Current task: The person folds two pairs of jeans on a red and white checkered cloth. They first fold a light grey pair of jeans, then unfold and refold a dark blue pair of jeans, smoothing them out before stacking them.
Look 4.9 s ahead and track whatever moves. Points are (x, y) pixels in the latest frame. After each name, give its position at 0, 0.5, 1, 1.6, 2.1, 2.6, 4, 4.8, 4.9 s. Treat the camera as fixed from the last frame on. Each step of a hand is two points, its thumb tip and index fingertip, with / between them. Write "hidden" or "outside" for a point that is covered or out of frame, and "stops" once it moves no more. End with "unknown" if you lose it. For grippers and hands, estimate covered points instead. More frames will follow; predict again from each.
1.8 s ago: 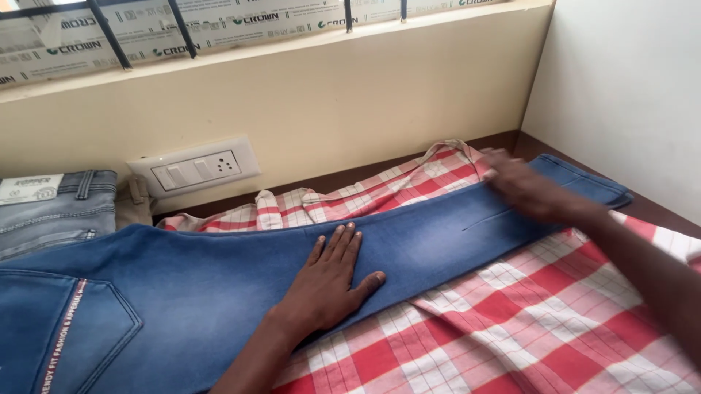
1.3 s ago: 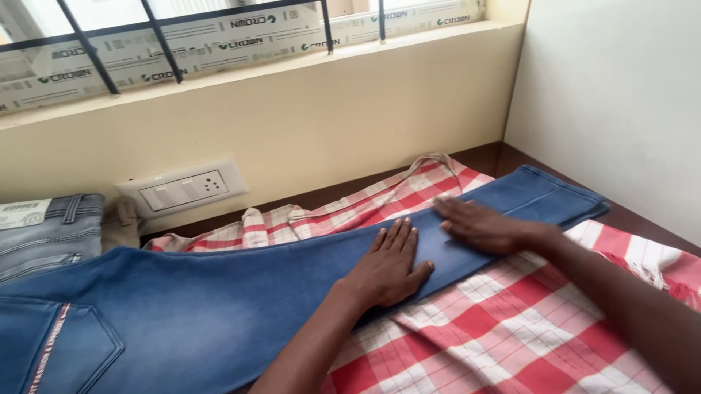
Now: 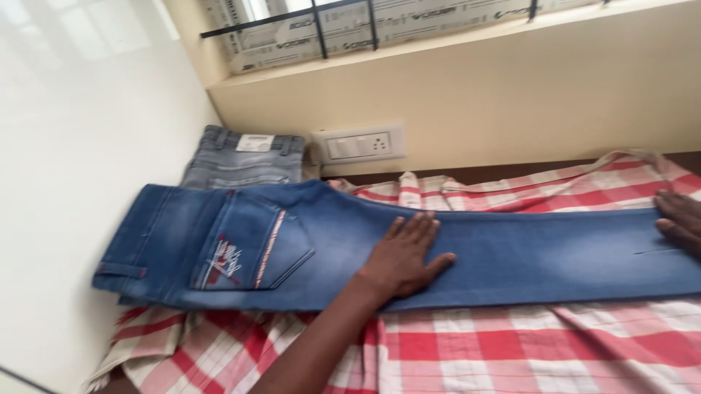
dark blue jeans: (350, 254) (350, 254) (350, 254) (350, 254) (350, 254) (350, 254) (378, 259) (314, 262) (312, 259)
left hand: (451, 258)/(433, 220) (338, 248)/(323, 215) (275, 203)/(251, 175) (454, 271)/(435, 229) (475, 278)/(469, 242) (561, 276)/(541, 235) (569, 131)/(611, 163) (421, 240)/(414, 206) (413, 239)/(408, 203)

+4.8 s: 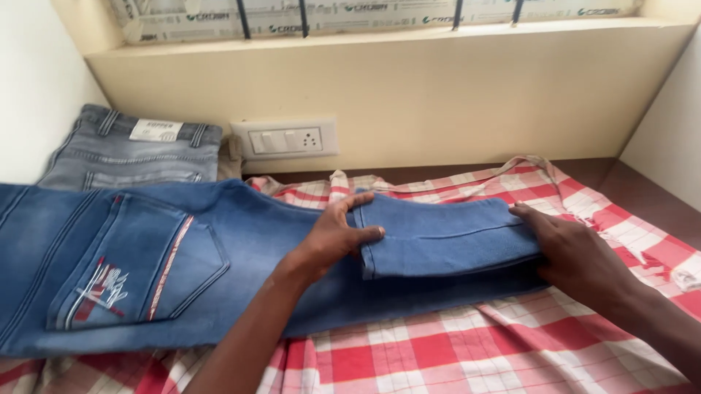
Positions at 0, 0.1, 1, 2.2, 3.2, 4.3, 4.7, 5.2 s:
dark blue jeans: (268, 260) (266, 257) (267, 264) (289, 265) (289, 265) (410, 253) (474, 250) (474, 250)
left hand: (384, 234)/(374, 199) (377, 233)/(369, 196) (360, 266)/(354, 218) (422, 254)/(381, 214) (390, 248)/(366, 213) (471, 246)/(461, 208) (471, 245)/(464, 209) (451, 235)/(432, 207)
right hand: (538, 260)/(513, 201) (535, 261)/(518, 202) (525, 281)/(481, 215) (462, 252)/(455, 219) (497, 239)/(506, 200) (631, 189)/(627, 193) (534, 201)/(532, 186) (521, 232)/(512, 203)

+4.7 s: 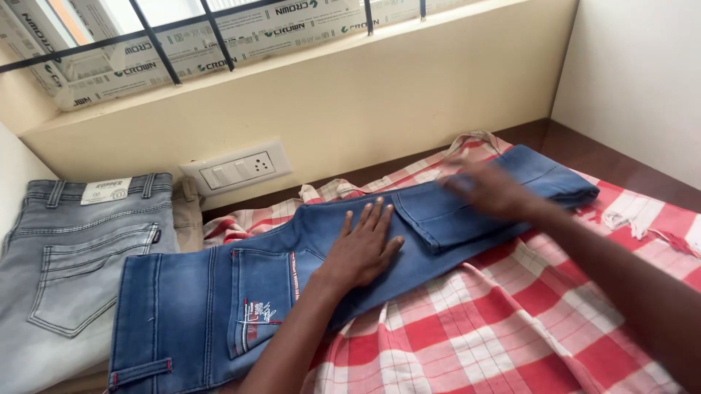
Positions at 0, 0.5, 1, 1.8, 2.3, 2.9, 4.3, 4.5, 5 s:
dark blue jeans: (323, 260) (323, 260) (341, 253) (267, 288) (268, 276) (258, 288) (272, 277) (273, 268) (358, 253)
left hand: (398, 240)/(389, 206) (379, 234)/(362, 210) (437, 238)/(423, 213) (334, 146)/(388, 162) (263, 200)/(262, 164) (232, 259)/(236, 220) (188, 276)/(118, 246) (195, 246)/(121, 185) (255, 277)/(232, 237)
right hand: (446, 186)/(445, 172) (442, 216)/(433, 191) (549, 180)/(578, 172) (406, 226)/(405, 162) (428, 235)/(416, 180) (409, 281)/(370, 235) (361, 243)/(370, 234) (366, 222)/(368, 217) (435, 220)/(448, 208)

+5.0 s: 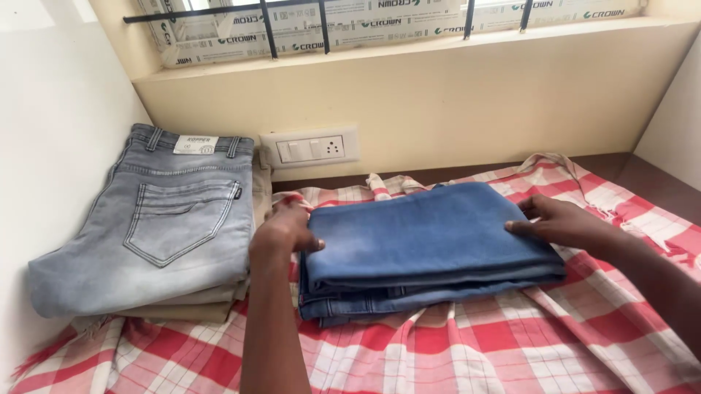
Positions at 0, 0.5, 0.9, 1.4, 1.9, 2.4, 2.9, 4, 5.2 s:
left hand: (322, 248)/(304, 208) (424, 236)/(405, 199) (401, 222)/(378, 191) (389, 220)/(368, 185) (379, 213)/(365, 189) (340, 214)/(282, 204) (336, 218)/(287, 202) (387, 218)/(384, 196) (361, 220)/(339, 197)
right hand: (505, 224)/(517, 216) (421, 244)/(417, 213) (448, 222)/(439, 196) (426, 243)/(430, 212) (446, 215)/(442, 192) (481, 199)/(497, 184) (472, 201)/(473, 200) (452, 227)/(438, 203) (461, 214)/(460, 185)

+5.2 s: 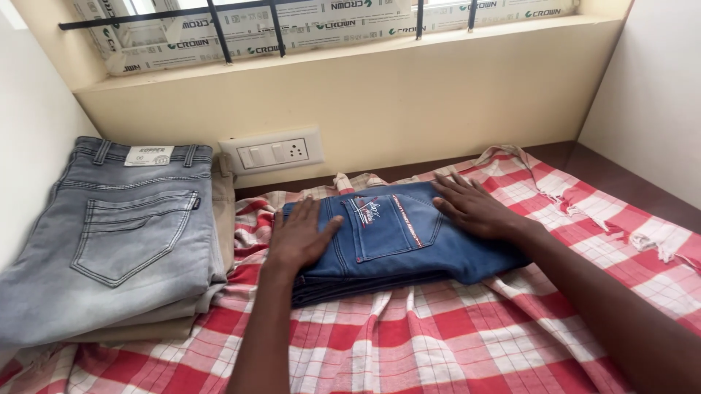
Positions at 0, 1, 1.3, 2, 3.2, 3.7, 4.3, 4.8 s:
dark blue jeans: (400, 239) (392, 236) (391, 235) (396, 233) (472, 123) (391, 220) (399, 223) (389, 227)
left hand: (338, 218)/(314, 198) (308, 217)/(263, 213) (312, 219)/(266, 200) (314, 214)/(270, 193) (355, 156)/(333, 129) (308, 206)/(302, 204) (312, 218)/(280, 201) (315, 213)/(308, 198)
right hand: (437, 205)/(434, 177) (413, 226)/(402, 202) (414, 227)/(402, 200) (375, 293)/(361, 240) (486, 124)/(517, 46) (400, 137)/(373, 115) (362, 222)/(357, 200) (409, 212)/(402, 190)

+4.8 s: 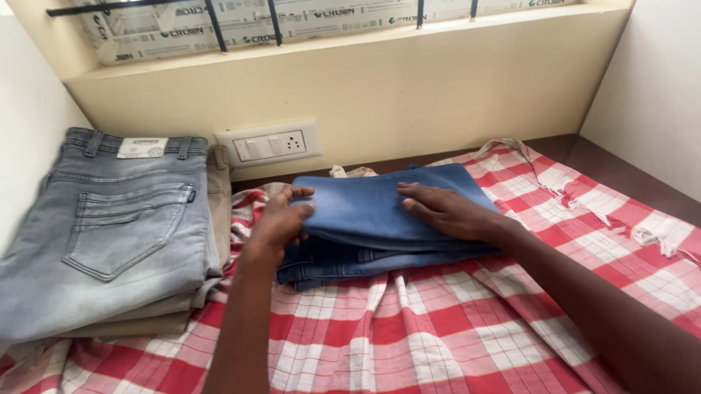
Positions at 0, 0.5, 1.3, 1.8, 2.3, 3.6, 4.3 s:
left hand: (314, 208)/(307, 193) (304, 205)/(310, 190) (307, 223)/(310, 204) (305, 239)/(297, 206) (347, 222)/(326, 188) (341, 221)/(324, 188) (341, 220)/(323, 187)
right hand: (409, 207)/(402, 186) (370, 245)/(360, 208) (433, 242)/(418, 211) (446, 244)/(405, 212) (385, 249)/(372, 222) (400, 194)/(403, 173) (397, 203)/(404, 175)

